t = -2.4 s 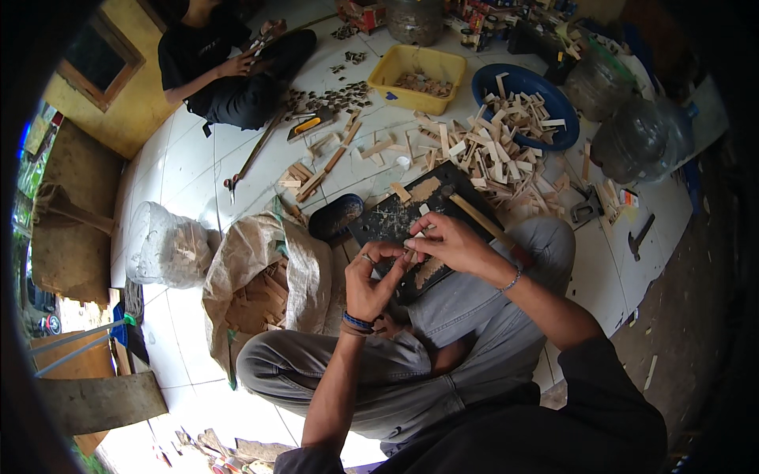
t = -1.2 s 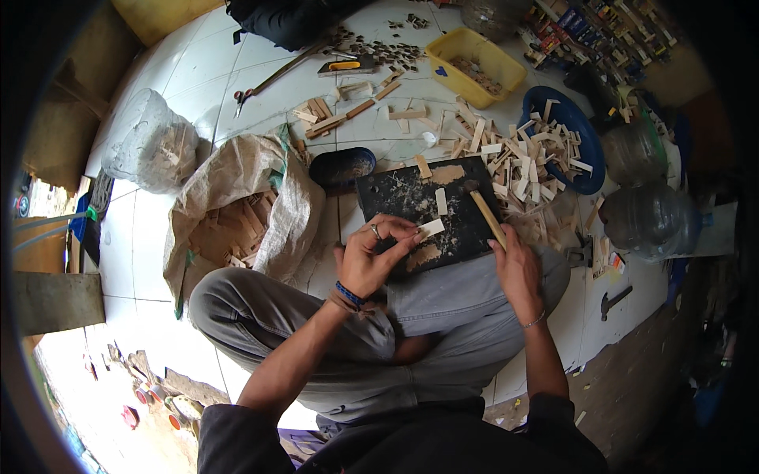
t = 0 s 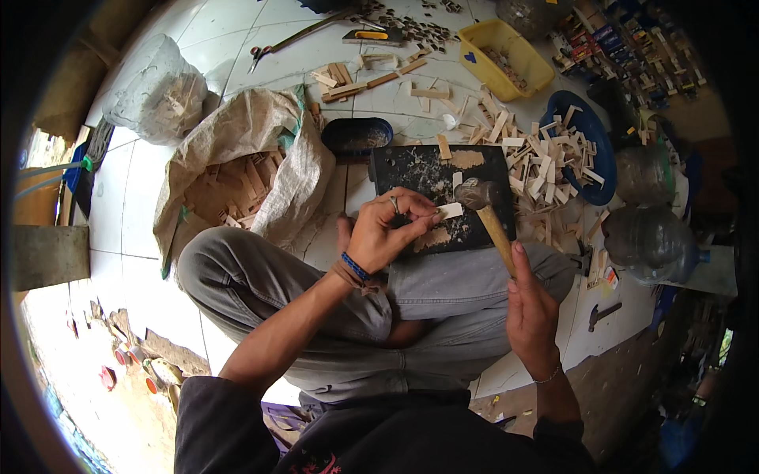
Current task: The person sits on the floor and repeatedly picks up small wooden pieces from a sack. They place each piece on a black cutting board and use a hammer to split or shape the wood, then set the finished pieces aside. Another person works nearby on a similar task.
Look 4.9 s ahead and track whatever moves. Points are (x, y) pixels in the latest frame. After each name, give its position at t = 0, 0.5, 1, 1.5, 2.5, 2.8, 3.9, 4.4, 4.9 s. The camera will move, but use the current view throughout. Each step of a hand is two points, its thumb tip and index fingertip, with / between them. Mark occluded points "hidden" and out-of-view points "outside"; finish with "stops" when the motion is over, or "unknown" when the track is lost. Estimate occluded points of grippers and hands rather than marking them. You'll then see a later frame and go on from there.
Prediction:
wooden-handled hammer: (492, 225) (470, 232) (461, 177) (463, 171) (463, 172) (464, 173) (497, 225) (485, 232) (468, 229)
right hand: (502, 278)/(513, 241) (494, 281)/(496, 240) (454, 207)/(452, 219) (455, 206)/(452, 217) (454, 204)/(453, 216) (458, 204)/(457, 211) (505, 276)/(510, 238) (498, 274)/(503, 239) (492, 276)/(492, 239)

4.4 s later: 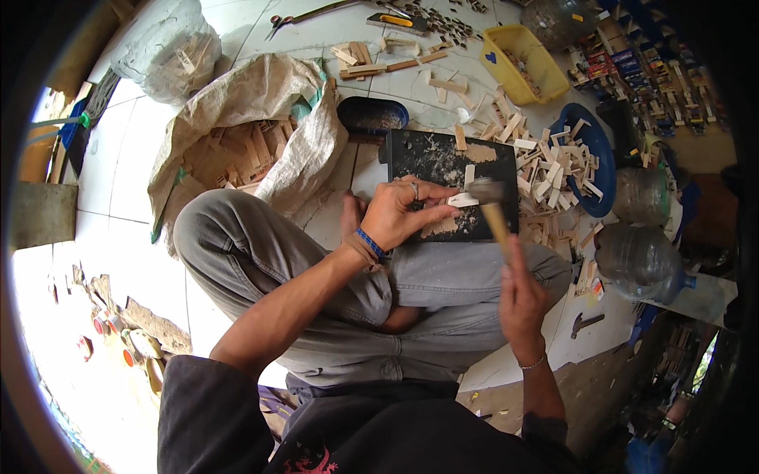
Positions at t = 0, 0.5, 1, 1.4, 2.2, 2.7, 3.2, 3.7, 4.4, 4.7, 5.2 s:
wooden-handled hammer: (497, 225) (479, 220) (521, 227) (531, 234) (511, 229) (524, 187) (534, 194) (533, 203) (598, 168) (561, 182) (510, 171)
pale wooden piece with nail: (463, 200) (456, 200) (463, 200) (463, 200) (463, 199) (471, 228) (469, 243) (463, 244) hidden hidden hidden
left hand: (452, 214)/(452, 191) (448, 219)/(449, 192) (447, 214)/(447, 194) (448, 214)/(447, 193) (448, 215)/(448, 193) (451, 231)/(478, 204) (444, 239)/(478, 218) (440, 239)/(473, 223) (408, 208)/(439, 160) (251, 159)/(256, 131) (242, 185)/(239, 164)
right hand: (503, 269)/(514, 234) (496, 269)/(502, 232) (508, 273)/(521, 238) (511, 274)/(524, 240) (502, 270)/(517, 238) (484, 226)/(473, 234) (480, 243)/(470, 248) (476, 246)/(467, 248) (574, 177)/(575, 174) (542, 205)/(545, 198) (512, 201)/(516, 190)

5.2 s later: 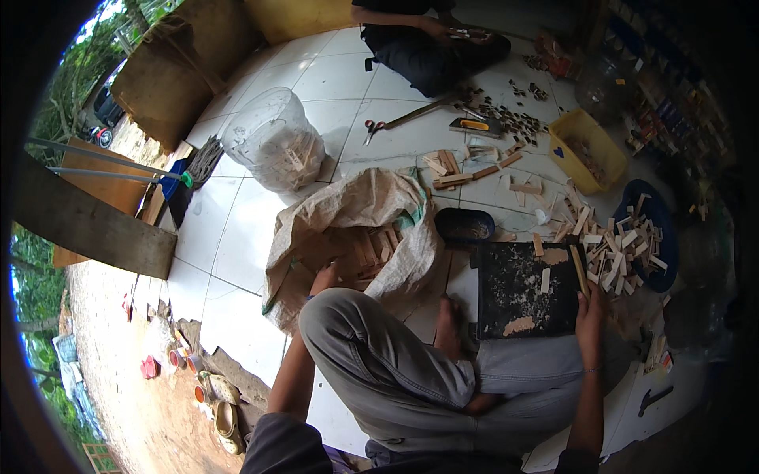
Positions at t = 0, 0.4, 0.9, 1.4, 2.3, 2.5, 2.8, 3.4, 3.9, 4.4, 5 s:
pale wooden strip: (546, 281) (546, 281) (539, 261) (533, 243) (521, 294) (504, 289) (504, 301) (504, 309) (511, 309) (556, 274) (558, 278)
tan wooden strip: (537, 244) (537, 244) (539, 241) (533, 258) (515, 304) (508, 304) (499, 303) (500, 311) (516, 311) (554, 276) (556, 280)
left hand: (346, 276)/(344, 258) (358, 287)/(362, 269) (353, 290)/(348, 274) (336, 250)/(333, 233) (492, 301)/(497, 281) (488, 297)/(490, 277) (482, 286)/(485, 274) (487, 295)/(492, 282) (499, 306)/(491, 276) (334, 253)/(331, 243) (335, 270)/(336, 261)
right hand: (582, 293)/(586, 282) (557, 286)/(566, 283) (538, 249)/(546, 250) (530, 249)/(537, 244) (511, 305)/(516, 290) (501, 311)/(509, 284) (487, 326)/(508, 281) (491, 330)/(504, 285) (499, 329)/(513, 292) (553, 295)/(559, 265) (560, 303)/(561, 270)

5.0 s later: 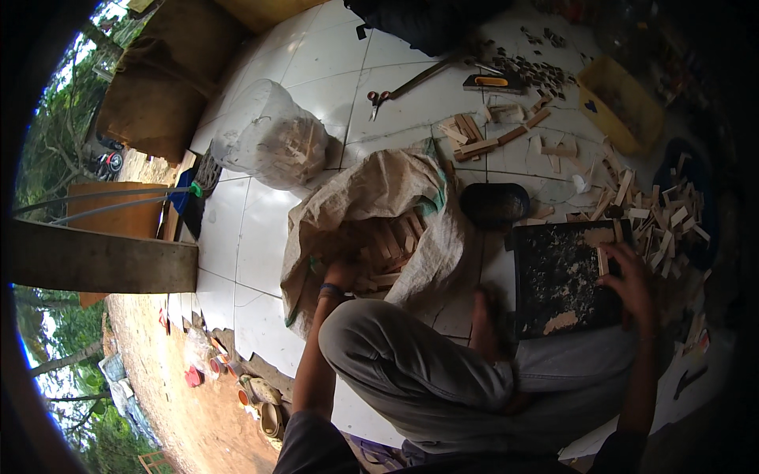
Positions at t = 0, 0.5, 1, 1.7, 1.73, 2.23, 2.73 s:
pale wooden strip: (602, 262) (608, 255) (587, 267) (589, 306) stops
tan wooden strip: (600, 264) (601, 258) (585, 281) (587, 311) stops
left hand: (361, 259)/(361, 249) (342, 233)/(342, 227) (408, 213)/(403, 187) (569, 317)/(568, 292) (570, 319)/(569, 294) (580, 324)/(578, 297) (581, 324)/(577, 302)
right hand: (604, 286)/(604, 248) (608, 275)/(610, 240) (594, 277)/(587, 256) (588, 311)/(592, 292) (586, 311)/(590, 293) (589, 306)/(592, 277) (590, 306)/(596, 278)

